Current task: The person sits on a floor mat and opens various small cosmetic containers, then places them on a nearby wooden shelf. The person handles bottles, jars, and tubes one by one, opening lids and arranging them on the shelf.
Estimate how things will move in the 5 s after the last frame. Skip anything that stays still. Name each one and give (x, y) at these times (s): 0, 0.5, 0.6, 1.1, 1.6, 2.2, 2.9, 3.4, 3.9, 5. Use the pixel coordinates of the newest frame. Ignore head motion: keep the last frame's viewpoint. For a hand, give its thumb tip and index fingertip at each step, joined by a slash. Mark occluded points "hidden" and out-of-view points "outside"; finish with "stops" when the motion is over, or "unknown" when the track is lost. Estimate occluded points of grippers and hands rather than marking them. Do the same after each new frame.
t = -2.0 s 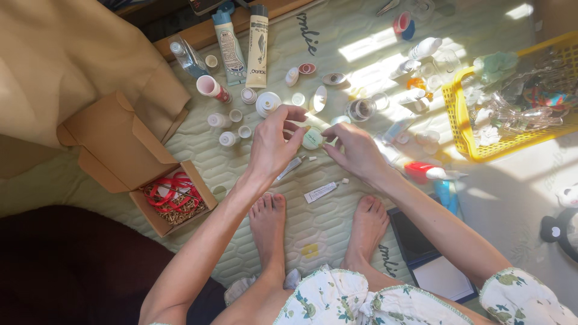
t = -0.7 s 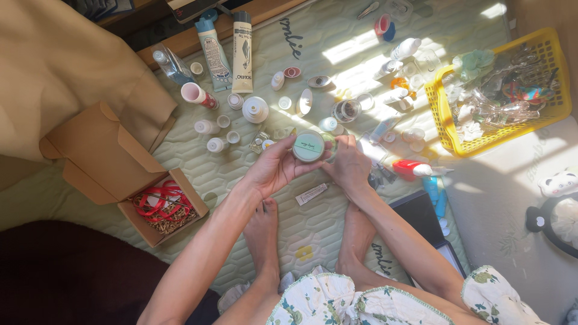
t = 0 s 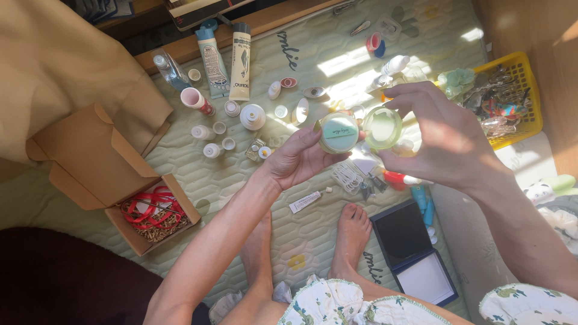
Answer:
small green cream jar: (338, 133) (351, 140) (359, 136) (372, 126) (383, 130) (273, 79) outside outside hidden outside
green jar lid with yellow sticker: (382, 127) (361, 138) (370, 136) (391, 142) (400, 133) (290, 68) hidden outside hidden hidden
blue makeup remover bottle: (171, 71) (171, 71) (171, 71) (171, 71) (171, 71) (171, 71) (171, 71) (171, 71) (171, 71) (131, 22)
white bottle cap: (194, 75) (194, 75) (194, 75) (194, 75) (194, 75) (194, 75) (194, 75) (194, 75) (194, 75) outside
left hand: (320, 127)/(350, 113) (345, 135)/(365, 104) (352, 131)/(369, 96) (350, 102)/(378, 74) (359, 108)/(390, 102) (277, 79)/(319, 42) outside outside outside (156, 54)/outside
right hand: (380, 150)/(391, 102) (378, 155)/(349, 109) (383, 154)/(357, 104) (375, 160)/(370, 88) (372, 152)/(414, 92) (333, 98)/(322, 13) (151, 50)/(124, 11) outside outside outside

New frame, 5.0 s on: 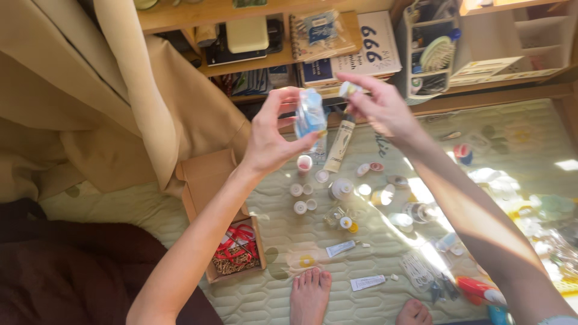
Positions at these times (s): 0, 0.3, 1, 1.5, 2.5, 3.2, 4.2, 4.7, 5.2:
blue makeup remover bottle: (310, 115) (419, 145) (445, 204) (432, 207) (420, 205) (501, 174) hidden hidden hidden
white bottle cap: (349, 90) (498, 94) (484, 203) (469, 209) (448, 205) (562, 180) hidden hidden hidden
cream tube with dark blue flip cap: (340, 144) (340, 144) (340, 144) (340, 144) (340, 144) (340, 144) (340, 144) (333, 150) (392, 121)
left hand: (318, 137)/(300, 94) (433, 167)/(429, 112) (466, 227)/(471, 181) (451, 230)/(456, 187) (435, 223)/(441, 183) (452, 228)/(440, 178) (441, 211)/(433, 180) (392, 183)/(384, 167) (391, 144)/(381, 107)
right hand: (350, 96)/(340, 80) (502, 109)/(517, 82) (480, 205)/(505, 209) (468, 209)/(491, 211) (457, 214)/(459, 197) (569, 180)/outside unknown

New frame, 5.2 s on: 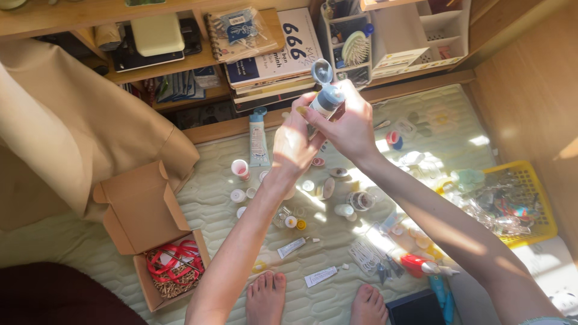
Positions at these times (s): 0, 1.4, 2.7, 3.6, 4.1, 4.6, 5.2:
cream tube with dark blue flip cap: (322, 108) (271, 174) (344, 177) (349, 158) (385, 151) (401, 139) (391, 166)
light blue tube with blue flip cap: (258, 140) (255, 134) (383, 164) (385, 139) (423, 131) (435, 117) (426, 151)
left hand: (328, 131)/(313, 95) (296, 173)/(291, 175) (365, 189)/(363, 162) (366, 165)/(360, 136) (395, 165)/(388, 139) (409, 145)/(402, 122) (398, 179)/(391, 157)
right hand: (308, 112)/(324, 99) (248, 134)/(271, 122) (494, 147)/(438, 124) (446, 160)/(425, 154) (295, 239)/(303, 202) (275, 276)/(264, 244) (289, 262)/(292, 212)

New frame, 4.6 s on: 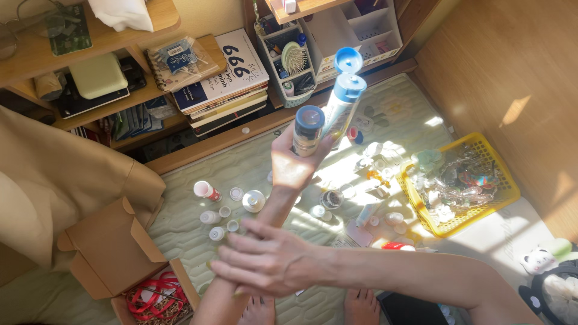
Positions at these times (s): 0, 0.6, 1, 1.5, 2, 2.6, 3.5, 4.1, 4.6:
cream tube with dark blue flip cap: (307, 134) (309, 159) (298, 131) (282, 139) (302, 148) (314, 153) (312, 143) (303, 161) (303, 160)
light blue tube with blue flip cap: (340, 108) (340, 139) (328, 111) (317, 123) (347, 142) (412, 140) (420, 3) outside outside
left hand: (334, 137)/(325, 118) (331, 170)/(323, 151) (324, 143)/(314, 128) (312, 150)/(306, 122) (329, 166)/(326, 140) (347, 167)/(340, 143) (332, 144)/(316, 129) (305, 156)/(302, 144) (307, 158)/(302, 145)
right hand: (232, 287)/(217, 259) (243, 271)/(241, 222) (245, 231)/(252, 204) (409, 141)/(362, 108) (354, 140)/(408, 70) (357, 148)/(399, 99) (410, 37)/(405, 40) (370, 5)/(375, 8) (440, 24)/(444, 10)

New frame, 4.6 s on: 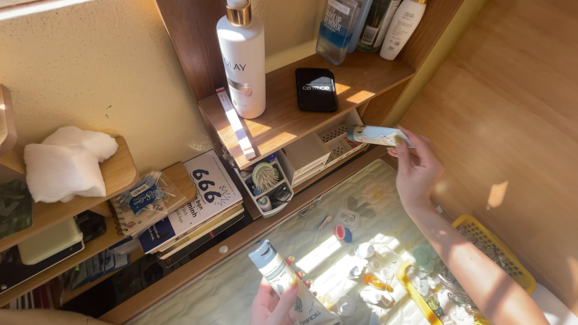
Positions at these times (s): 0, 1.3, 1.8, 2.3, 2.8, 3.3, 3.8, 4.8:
cream tube with dark blue flip cap: (289, 286) (327, 237) (329, 32) (285, 58) hidden hidden hidden hidden
light blue tube with blue flip cap: (379, 135) (270, 65) (270, 65) hidden hidden hidden hidden hidden
small pink balm jar: (340, 232) (340, 232) (340, 232) (340, 232) (340, 232) (340, 232) (339, 224) outside
small blue jar lid: (347, 236) (347, 236) (347, 236) (347, 236) (347, 236) (360, 229) (374, 221) outside
left hand: (293, 287)/(286, 264) (333, 247)/(316, 218) (315, 287)/(304, 265) (312, 313)/(308, 293) (282, 323)/(282, 303) (321, 277)/(316, 266) (342, 234)/(339, 216) outside/(336, 306)
right hand: (401, 142)/(402, 130) (363, 278)/(354, 248) (357, 1)/outside (318, 165)/(323, 154) outside (336, 234)/(350, 222) (371, 229)/(371, 213) outside/(354, 295)

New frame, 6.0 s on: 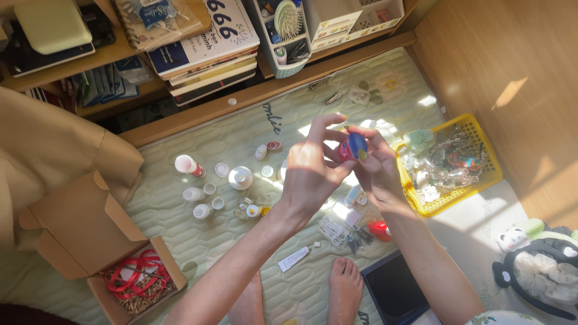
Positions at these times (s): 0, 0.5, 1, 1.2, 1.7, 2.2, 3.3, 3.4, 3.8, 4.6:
small pink balm jar: (347, 150) (356, 146) (388, 26) (366, 22) hidden hidden hidden hidden hidden hidden
small blue jar lid: (358, 146) (362, 145) (385, 21) (364, 17) hidden hidden hidden hidden hidden hidden
small clear plastic case: (389, 136) (389, 136) (389, 136) (389, 136) (389, 136) (389, 136) (332, 145) (333, 140) (368, 96) (372, 95)
left hand: (354, 162)/(340, 122) (363, 159)/(356, 120) (347, 148)/(330, 116) (340, 143)/(323, 112) (336, 146)/(322, 118) (359, 163)/(349, 137) (330, 137)/(340, 134) (332, 134)/(337, 129) (343, 83)/(345, 87) (334, 68)/(334, 73)
right hand: (363, 154)/(353, 131) (367, 143)/(351, 134) (374, 31)/(378, 17) (357, 28)/(362, 10) (370, 90)/(378, 86) (399, 137)/(399, 135) (338, 179)/(337, 146) (344, 170)/(341, 139) (370, 104)/(375, 83) (372, 98)/(380, 75)

